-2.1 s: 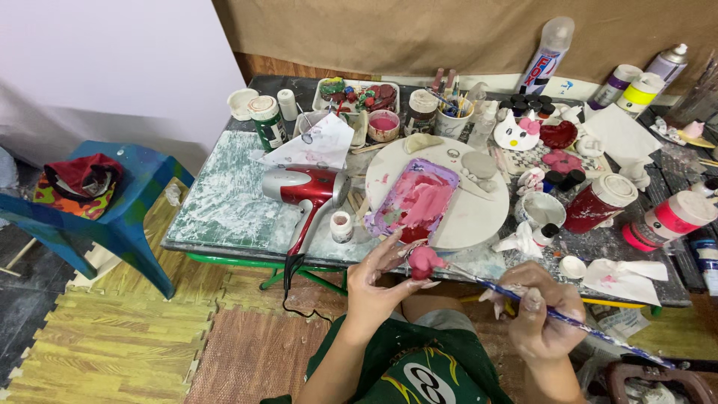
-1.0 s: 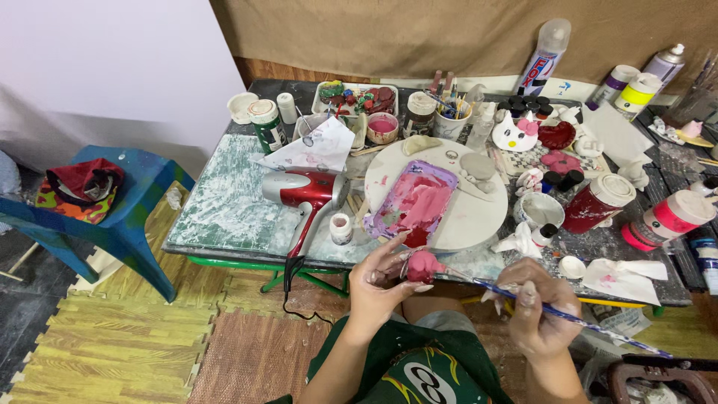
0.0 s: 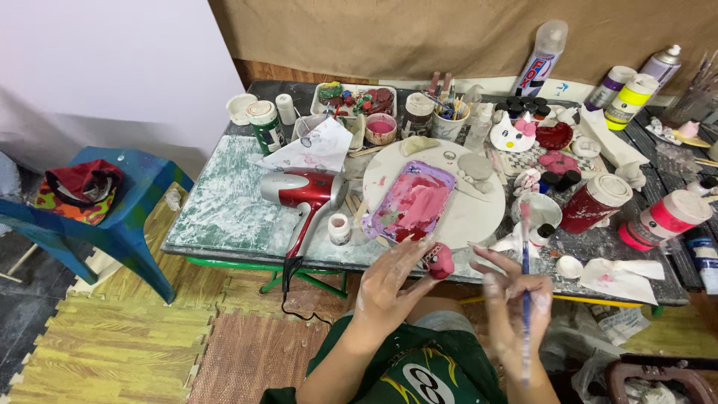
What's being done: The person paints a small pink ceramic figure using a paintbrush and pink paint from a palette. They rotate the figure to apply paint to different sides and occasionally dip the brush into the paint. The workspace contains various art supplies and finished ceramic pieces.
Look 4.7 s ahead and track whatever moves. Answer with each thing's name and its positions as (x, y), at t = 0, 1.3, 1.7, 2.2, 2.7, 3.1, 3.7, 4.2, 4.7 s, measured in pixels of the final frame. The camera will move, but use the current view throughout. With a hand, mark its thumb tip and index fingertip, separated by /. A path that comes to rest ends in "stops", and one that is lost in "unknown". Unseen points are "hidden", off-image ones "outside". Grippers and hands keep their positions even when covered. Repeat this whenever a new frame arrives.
small pink ceramic figure: (439, 261) (456, 256) (488, 243) (495, 243) (500, 273) (500, 285) (483, 310) (465, 289) (409, 254)
long blue paintbrush: (525, 286) (472, 290) (522, 304) (547, 289) (561, 280) (549, 276) (522, 281) (534, 270) (566, 255)
left hand: (434, 280)/(425, 242) (437, 258)/(455, 228) (488, 269)/(505, 262) (490, 263)/(534, 249) (482, 288)/(516, 256) (491, 300)/(523, 283) (475, 333)/(508, 284) (454, 305)/(470, 257) (413, 270)/(387, 217)
right hand: (489, 277)/(510, 281) (449, 288)/(466, 301) (471, 289)/(506, 318) (491, 271)/(529, 302) (494, 295)/(548, 287) (495, 305)/(538, 279) (493, 334)/(520, 291) (529, 282)/(520, 274) (591, 246)/(555, 237)

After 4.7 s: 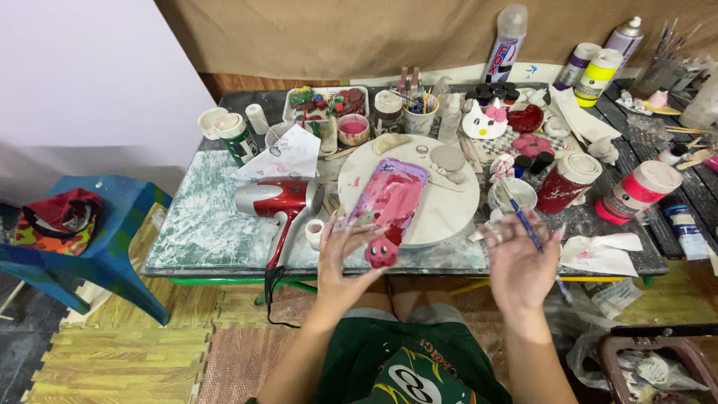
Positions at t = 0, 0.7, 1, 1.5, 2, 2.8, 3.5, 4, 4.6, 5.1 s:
small pink ceramic figure: (380, 252) (381, 247) (387, 249) (393, 239) (419, 262) (420, 268) (416, 271) (415, 271) (407, 268) (407, 267)
long blue paintbrush: (534, 238) (444, 230) (435, 216) (518, 223) (536, 286) (557, 277) (562, 280) (561, 285) (548, 310) (545, 324)
left hand: (388, 267)/(353, 219) (389, 258)/(357, 226) (393, 260)/(364, 229) (395, 256)/(385, 224) (414, 280)/(414, 244) (424, 290)/(385, 248) (419, 290)/(362, 243) (419, 288)/(374, 241) (414, 285)/(340, 231) (412, 284)/(356, 226)
right hand: (557, 226)/(522, 221) (425, 225)/(432, 223) (426, 213)/(432, 210) (513, 212)/(511, 225) (510, 269)/(524, 268) (516, 264)/(525, 269) (524, 266)/(533, 269) (521, 270)/(528, 272) (518, 290)/(521, 287) (512, 298)/(508, 303)

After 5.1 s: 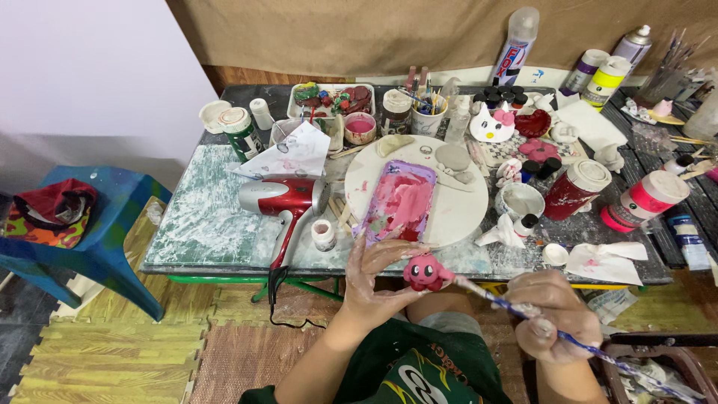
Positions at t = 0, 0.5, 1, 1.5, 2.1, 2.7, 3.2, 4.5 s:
long blue paintbrush: (567, 336) (561, 336) (556, 336) (551, 335) (575, 298) (572, 311) (579, 337) (577, 310)
left hand: (427, 289)/(375, 229) (425, 287)/(360, 228) (423, 288)/(380, 229) (425, 292)/(365, 230) (426, 290)/(367, 226) (429, 290)/(378, 221) (434, 286)/(381, 216) (435, 289)/(386, 217)
right hand: (534, 309)/(526, 312) (524, 310)/(528, 310) (524, 316)/(535, 307) (520, 309)/(531, 309) (550, 274)/(552, 283) (542, 282)/(550, 291) (543, 303)/(546, 305) (546, 279)/(548, 291)

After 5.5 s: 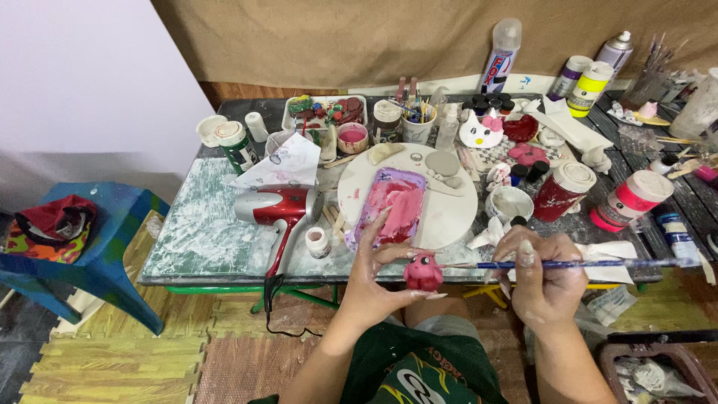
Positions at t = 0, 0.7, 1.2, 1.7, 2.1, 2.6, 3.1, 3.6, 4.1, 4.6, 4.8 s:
small pink ceramic figure: (423, 273) (424, 269) (426, 274) (430, 272) (429, 274) (432, 280) (433, 276) (419, 267) (413, 270) (361, 243) (361, 238)
long blue paintbrush: (561, 265) (585, 291) (570, 321) (541, 346) (560, 343) (550, 353) (494, 341) (582, 296) (558, 293) (493, 243) (455, 215)
left hand: (429, 297)/(384, 214) (427, 294)/(380, 217) (431, 298)/(388, 222) (432, 296)/(398, 227) (433, 299)/(397, 223) (439, 302)/(402, 227) (439, 301)/(407, 228) (428, 281)/(394, 231) (419, 281)/(401, 248) (373, 255)/(327, 219) (372, 248)/(328, 214)
right hand: (525, 248)/(530, 261) (552, 267)/(562, 275) (532, 289)/(523, 300) (509, 316)/(509, 324) (524, 316)/(536, 319) (530, 327)/(528, 331) (479, 304)/(496, 320) (590, 285)/(573, 282) (563, 281)/(544, 277) (478, 234)/(480, 238) (440, 209)/(446, 208)

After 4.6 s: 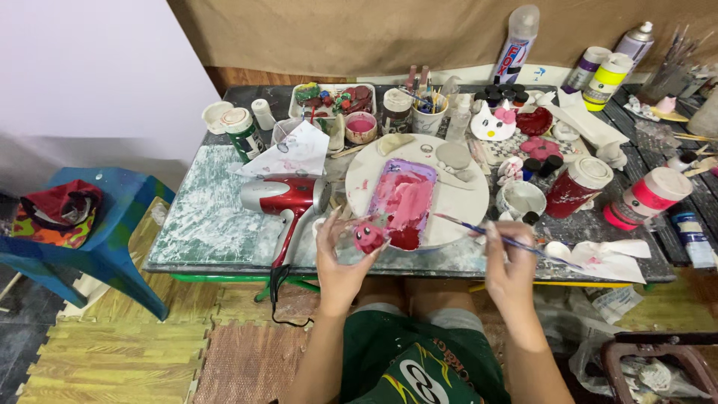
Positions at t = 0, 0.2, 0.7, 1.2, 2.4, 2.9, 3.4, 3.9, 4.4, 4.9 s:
small pink ceramic figure: (369, 237) (369, 231) (385, 230) (397, 233) (422, 243) (427, 249) stops
long blue paintbrush: (507, 240) (467, 210) (449, 205) (457, 207) (545, 274) (521, 321) (518, 320) (515, 320) (527, 320) (521, 321)
purple palette with pink paint: (401, 203) (403, 204) (406, 206) (408, 208) (415, 208) stops
left hand: (381, 249)/(335, 211) (380, 242)/(335, 206) (399, 240)/(358, 207) (409, 243)/(371, 214) (424, 256)/(404, 221) (423, 263)/(411, 232) (424, 263)/(407, 228) (424, 262)/(405, 229) (427, 262)/(401, 232) (425, 262)/(400, 234)
right hand: (491, 230)/(493, 234) (452, 203)/(458, 202) (438, 204)/(444, 203) (446, 203)/(454, 202) (524, 256)/(525, 260) (493, 288)/(498, 291) (487, 287)/(491, 289) (487, 285)/(491, 289) (501, 289)/(513, 293) (489, 284)/(484, 283)

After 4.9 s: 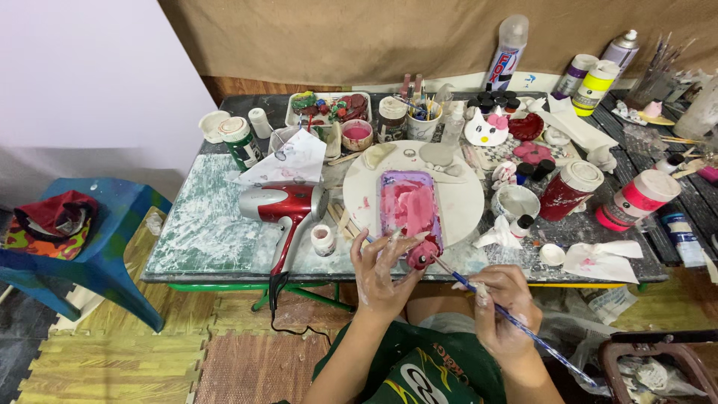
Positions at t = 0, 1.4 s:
long blue paintbrush: (514, 321) (566, 289)
right hand: (483, 285)/(478, 284) (553, 273)/(546, 280)

